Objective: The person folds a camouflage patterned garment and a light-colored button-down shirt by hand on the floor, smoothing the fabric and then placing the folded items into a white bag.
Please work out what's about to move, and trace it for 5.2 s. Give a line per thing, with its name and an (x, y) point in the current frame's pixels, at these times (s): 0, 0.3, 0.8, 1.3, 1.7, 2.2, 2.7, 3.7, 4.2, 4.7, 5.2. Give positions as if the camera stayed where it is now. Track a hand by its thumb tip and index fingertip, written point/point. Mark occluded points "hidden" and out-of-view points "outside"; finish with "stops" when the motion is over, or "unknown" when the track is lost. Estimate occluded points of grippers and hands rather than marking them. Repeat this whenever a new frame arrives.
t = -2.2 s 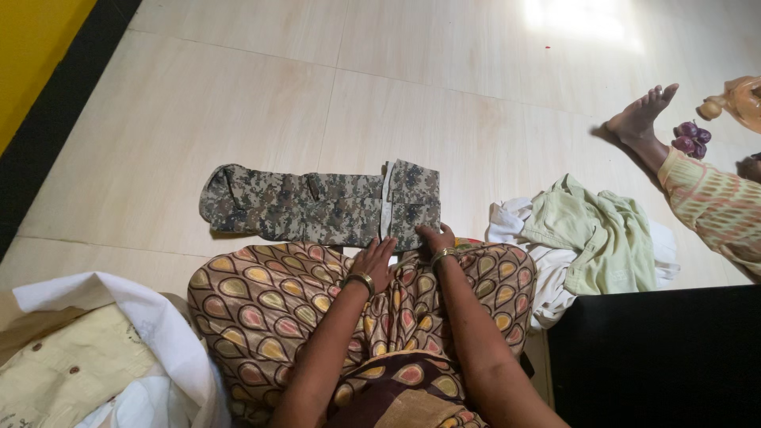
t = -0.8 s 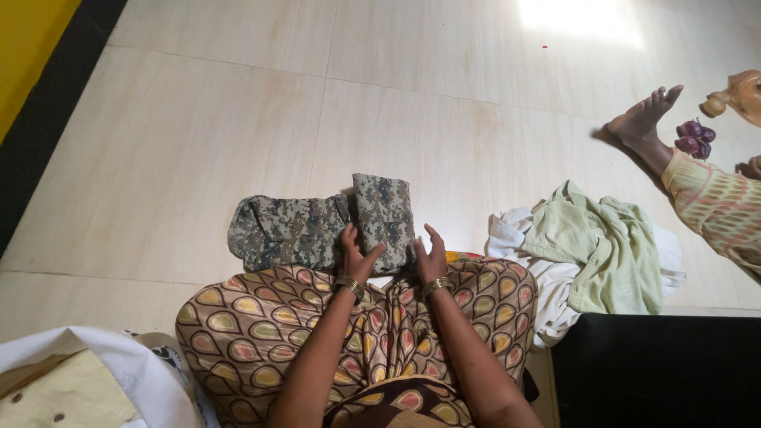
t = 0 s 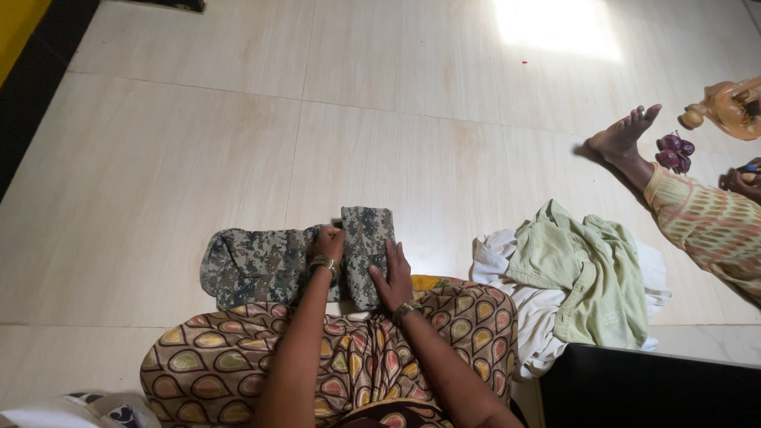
camouflage patterned garment: (303, 262) (302, 266) (300, 260) (298, 266) (300, 271) (372, 247) (347, 246) (338, 249) (343, 253) stops
left hand: (345, 227)/(340, 243) (367, 282)/(359, 254) (348, 281)/(344, 254) (347, 286)/(343, 257) (346, 292)/(335, 261) (347, 306)/(347, 277) (349, 294)/(346, 271) (325, 271)/(303, 247) (345, 229)/(332, 208) (344, 249)/(335, 222) (344, 250)/(336, 224)
right hand: (372, 269)/(391, 242) (366, 278)/(369, 250) (349, 258)/(344, 236) (362, 272)/(350, 241) (369, 292)/(375, 276) (433, 251)/(453, 231) (322, 296)/(328, 265) (357, 316)/(347, 288) (348, 227)/(344, 208) (348, 240)/(353, 217) (349, 242)/(354, 218)

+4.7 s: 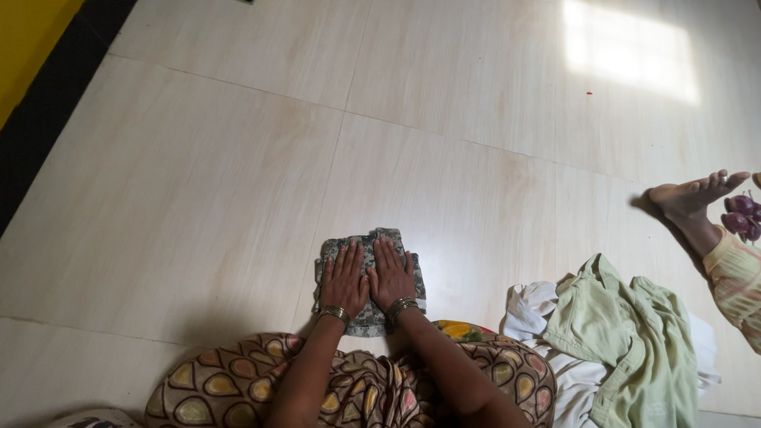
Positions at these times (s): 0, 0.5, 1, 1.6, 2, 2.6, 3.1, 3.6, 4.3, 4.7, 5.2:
camouflage patterned garment: (369, 281) (369, 282) (368, 307) (375, 334) (373, 293) (370, 273) (374, 298) (371, 286) (370, 268) (370, 269) (364, 315)
left hand: (365, 277)/(358, 246) (364, 278)/(359, 248) (365, 303)/(359, 271) (363, 329)/(358, 289) (362, 284)/(359, 251) (348, 322)/(367, 302) (370, 269)/(360, 243) (377, 281)/(363, 251) (374, 261)/(363, 233) (375, 262)/(363, 233) (373, 309)/(361, 277)
right hand: (370, 268)/(378, 242) (371, 270)/(379, 244) (370, 295)/(380, 267) (383, 317)/(385, 289) (389, 271)/(398, 250) (394, 324)/(394, 303) (404, 256)/(415, 228) (376, 270)/(381, 245) (372, 250)/(380, 224) (371, 251)/(381, 225) (369, 298)/(378, 268)

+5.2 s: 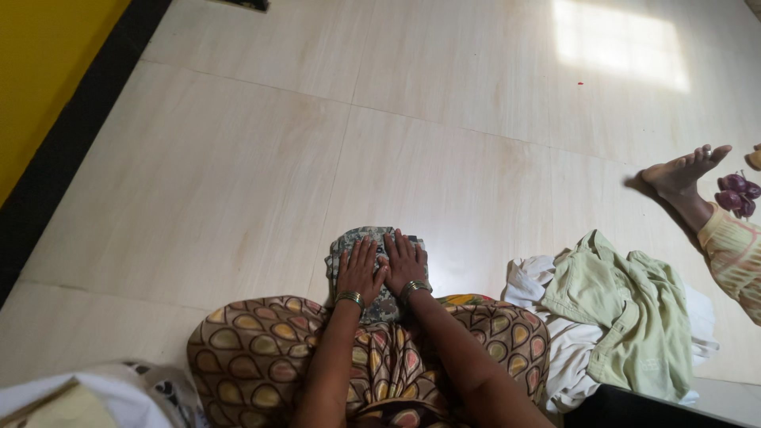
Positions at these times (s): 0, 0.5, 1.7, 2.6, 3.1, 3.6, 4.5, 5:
camouflage patterned garment: (377, 272) (374, 284) outside outside stops
light green button-down shirt: (625, 309) (625, 309) (625, 309) (625, 309) (625, 309) (638, 319) (330, 230) (330, 230)
left hand: (384, 267)/(373, 241) (377, 311)/(371, 283) outside outside (308, 403)/(301, 379) (207, 399)/(191, 395) (343, 337)/(327, 308) (320, 323)/(301, 304)
right hand: (380, 258)/(388, 232) (385, 279)/(398, 245) outside (166, 396)/(148, 337) (490, 256)/(507, 233) (579, 278)/(584, 282) (347, 353)/(347, 346) (364, 305)/(366, 302)

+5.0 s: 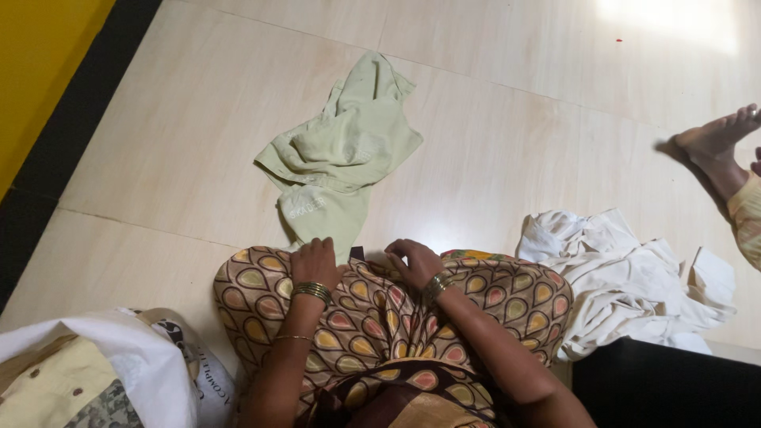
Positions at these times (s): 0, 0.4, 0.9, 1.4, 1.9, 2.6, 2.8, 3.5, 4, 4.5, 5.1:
light green button-down shirt: (342, 152) (327, 139) (393, 158) (419, 176) (415, 178) (416, 223) (410, 293) (429, 226) (587, 316) (440, 106) (411, 131)
left hand: (344, 268)/(325, 249) (355, 268)/(342, 244) (327, 252)/(335, 240) (326, 230)/(308, 212) (368, 269)/(348, 244) (358, 182)/(376, 180) (391, 282)/(397, 258) (241, 141)/(264, 127) (241, 319)/(257, 309) outside (377, 262)/(375, 243)
right hand: (388, 253)/(389, 251) (348, 190)/(343, 172) (508, 219)/(509, 212) (383, 204)/(380, 185) (383, 220)/(371, 201) (383, 246)/(381, 236) (411, 224)/(399, 177) (533, 181)/(566, 159) outside (578, 50)/outside (440, 243)/(440, 236)

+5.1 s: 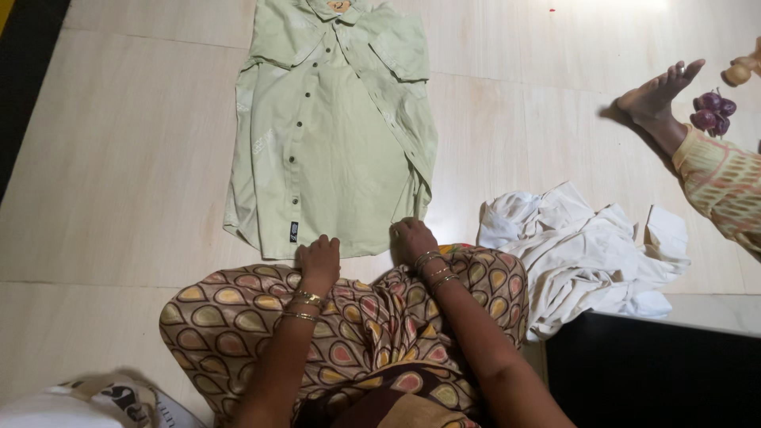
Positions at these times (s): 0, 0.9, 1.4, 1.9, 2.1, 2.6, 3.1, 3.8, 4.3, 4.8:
light green button-down shirt: (333, 133) (335, 155) (338, 163) (342, 159) stops
left hand: (336, 264)/(332, 245) (357, 287)/(351, 279) (358, 286)/(356, 285) (323, 248)/(314, 239) (312, 252)/(306, 246) (306, 234)/(300, 231) (322, 249)/(316, 236) (316, 239)/(314, 239) (353, 247)/(350, 245) (360, 245)/(358, 243)
right hand: (396, 235)/(396, 228) (376, 242)/(378, 236) (380, 262)/(383, 253) (370, 252)/(371, 234) (367, 254)/(370, 235) (370, 262)/(361, 238) (372, 252)/(373, 240) (383, 242)/(392, 239) (371, 241)/(377, 241) (370, 244)/(373, 238)

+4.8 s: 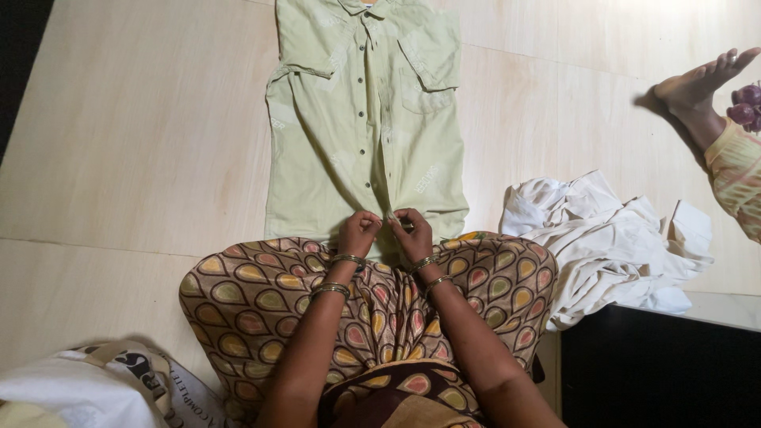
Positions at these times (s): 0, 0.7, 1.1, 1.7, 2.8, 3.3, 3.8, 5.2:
light green button-down shirt: (367, 128) (367, 129) (367, 129) (370, 128) (371, 149) (376, 161) (369, 150) (369, 156)
left hand: (379, 223)/(377, 221) (377, 221)/(378, 218) (377, 219)/(378, 216) (378, 228)/(369, 214) (271, 244)/(276, 237) (359, 246)/(352, 226) (364, 237)/(361, 234) (373, 226)/(374, 220)
right hand: (390, 223)/(394, 217) (392, 221)/(388, 221) (383, 225)/(389, 221) (384, 234)/(391, 229) (530, 207)/(515, 197) (485, 223)/(499, 193) (394, 226)/(395, 215) (385, 229)/(386, 227)

